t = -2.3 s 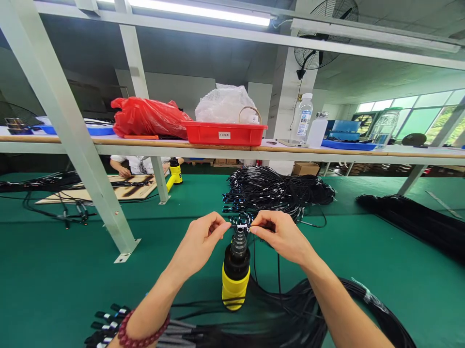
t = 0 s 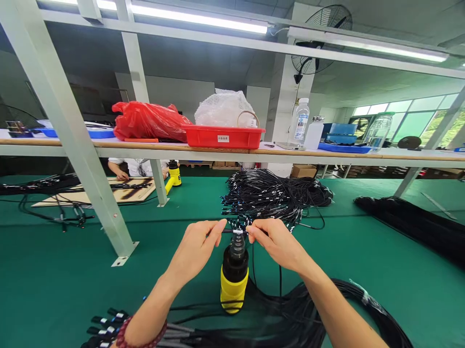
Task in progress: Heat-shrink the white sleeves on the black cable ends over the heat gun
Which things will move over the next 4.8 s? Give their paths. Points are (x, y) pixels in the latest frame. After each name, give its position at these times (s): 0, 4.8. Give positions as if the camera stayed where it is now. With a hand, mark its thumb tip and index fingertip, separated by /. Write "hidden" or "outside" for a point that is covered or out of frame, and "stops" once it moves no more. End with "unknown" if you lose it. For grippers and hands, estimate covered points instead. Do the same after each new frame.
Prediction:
left hand: (227, 221)/(215, 246) (225, 290)/(212, 297)
right hand: (247, 226)/(253, 245) (253, 302)/(237, 273)

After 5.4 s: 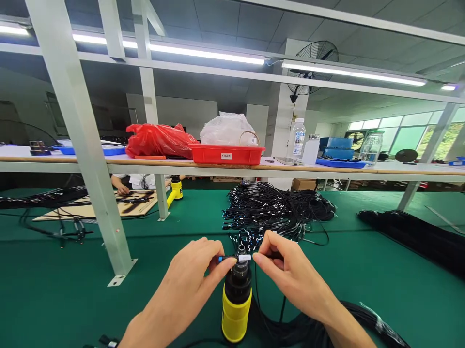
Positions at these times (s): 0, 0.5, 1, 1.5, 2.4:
black cable with white sleeve: (245, 257) (245, 247) (243, 245) stops
left hand: (234, 258)/(219, 273) (233, 239)/(222, 261) (233, 240)/(224, 257) (233, 241)/(226, 254) (231, 237)/(225, 253)
right hand: (254, 254)/(265, 266) (254, 245)/(262, 253) (251, 243)/(259, 249) (252, 244)/(258, 250) (253, 243)/(250, 251)

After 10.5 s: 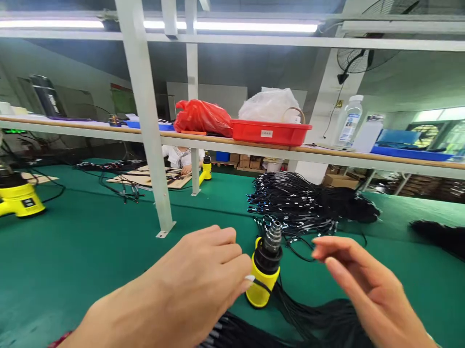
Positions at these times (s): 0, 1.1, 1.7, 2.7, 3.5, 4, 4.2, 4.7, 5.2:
right hand: (326, 261)/(316, 248) (288, 218)/(302, 226) (288, 218)/(301, 224) (289, 219)/(290, 228) (290, 218)/(293, 227) (289, 217)/(295, 229) (291, 215)/(289, 229) (290, 219)/(289, 227) (292, 220)/(291, 225)

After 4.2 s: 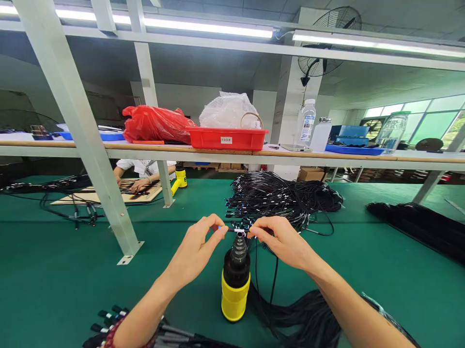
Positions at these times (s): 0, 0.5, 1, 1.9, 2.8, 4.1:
left hand: (228, 225)/(224, 238) (229, 228)/(226, 241) (230, 229)/(228, 234) (227, 223)/(214, 251) (158, 303)/(171, 294) (229, 280)/(215, 289)
right hand: (250, 227)/(250, 242) (251, 231)/(250, 240) (253, 231)/(252, 237) (250, 229)/(257, 250) (271, 245)/(275, 250) (250, 287)/(239, 296)

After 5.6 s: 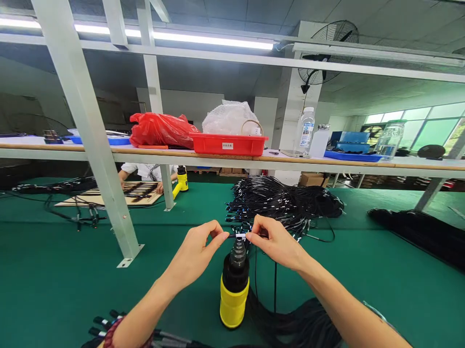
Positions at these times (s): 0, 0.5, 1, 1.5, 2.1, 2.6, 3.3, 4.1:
black cable with white sleeve: (241, 235) (240, 237) (241, 237) (241, 251) (195, 293) (183, 295) (180, 302) (228, 267)
left hand: (230, 231)/(221, 246) (227, 226)/(220, 252) (231, 229)/(222, 248) (205, 235)/(215, 258) (202, 299)/(212, 303) (190, 296)/(192, 322) (183, 306)/(193, 311) (211, 252)/(201, 286)
right hand: (247, 234)/(256, 240) (249, 234)/(251, 245) (248, 235)/(252, 244) (247, 249)/(250, 271) (202, 293)/(200, 327) (186, 299)/(185, 323) (187, 318)/(191, 346) (239, 266)/(245, 292)

